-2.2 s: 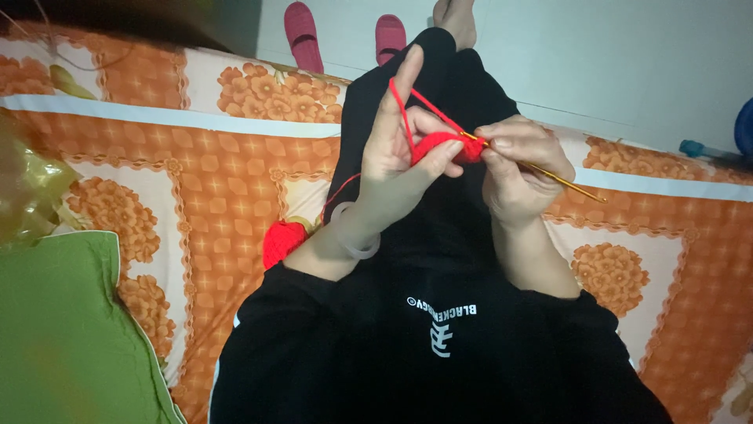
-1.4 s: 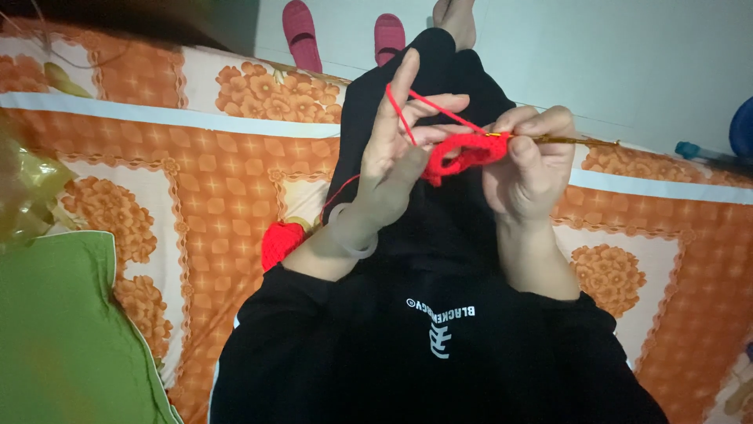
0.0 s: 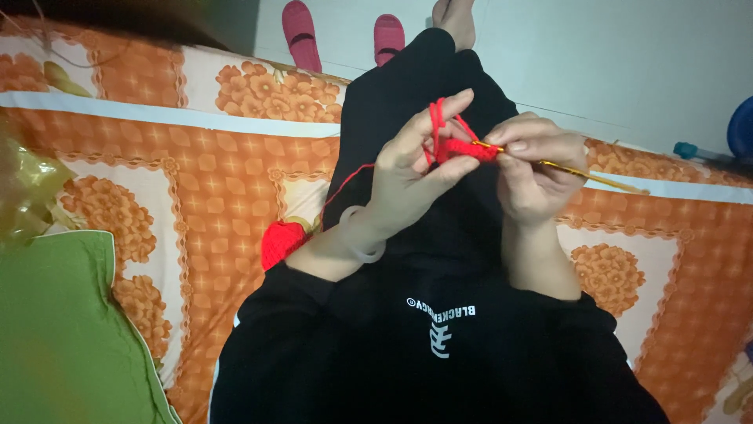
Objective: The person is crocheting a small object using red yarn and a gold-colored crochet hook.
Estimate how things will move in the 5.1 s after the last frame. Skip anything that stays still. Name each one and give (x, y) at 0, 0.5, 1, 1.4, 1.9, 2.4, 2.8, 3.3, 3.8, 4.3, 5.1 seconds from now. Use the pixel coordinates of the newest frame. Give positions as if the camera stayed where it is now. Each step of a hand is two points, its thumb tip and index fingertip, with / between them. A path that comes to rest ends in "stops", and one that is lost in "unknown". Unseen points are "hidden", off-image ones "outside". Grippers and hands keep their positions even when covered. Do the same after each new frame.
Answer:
gold crochet hook: (560, 167) (537, 172) (527, 179) (528, 166) (528, 183) (502, 135) (501, 133) (513, 148) (528, 160) (536, 182) (518, 144)
red crochet piece: (464, 151) (457, 150) (448, 152) (446, 148) (445, 157) (455, 124) (446, 138) (443, 147) (439, 150) (432, 154) (439, 157)
left hand: (479, 163)/(463, 96) (478, 151)/(446, 91) (466, 148)/(456, 116) (470, 150)/(437, 90) (471, 158)/(455, 117) (462, 141)/(456, 124) (458, 139)/(422, 82) (456, 147)/(426, 73) (454, 152)/(424, 80) (447, 154)/(441, 78) (453, 156)/(468, 91)
right hand: (502, 152)/(515, 151) (492, 152)/(503, 152) (474, 145)/(486, 148) (479, 144)/(492, 143) (476, 152)/(487, 154) (478, 126)/(474, 127) (487, 135)/(485, 130) (484, 151)/(493, 141) (487, 155)/(493, 149) (488, 166)/(485, 163) (483, 155)/(485, 149)

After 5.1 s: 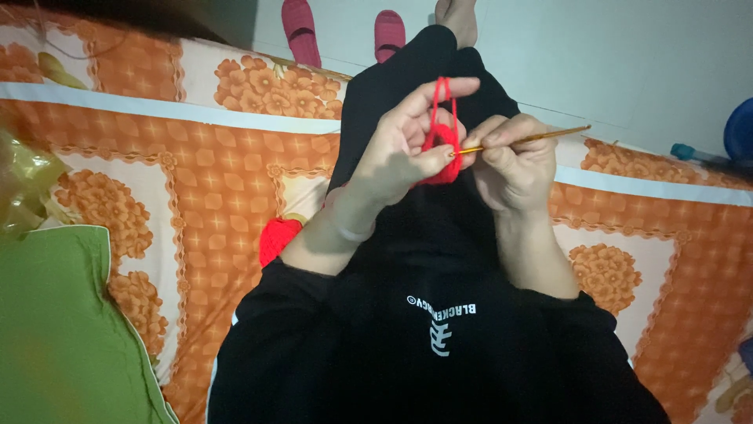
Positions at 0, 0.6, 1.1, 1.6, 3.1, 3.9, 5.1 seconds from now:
gold crochet hook: (521, 140) (516, 166) (532, 181) (524, 147) (553, 151) (551, 163) (540, 142)
red crochet piece: (441, 152) (443, 151) (450, 160) (449, 148) (467, 157) (455, 153) (444, 146)
left hand: (455, 152)/(472, 85) (467, 160)/(454, 91) (474, 171)/(455, 107) (465, 150)/(442, 92) (456, 170)/(452, 115) (463, 158)/(435, 82) (450, 139)/(435, 73)
right hand: (486, 151)/(488, 145) (471, 162)/(491, 156) (481, 159)/(496, 162) (488, 140)/(502, 141) (525, 143)/(537, 146) (507, 152)/(521, 150) (501, 137)/(506, 135)

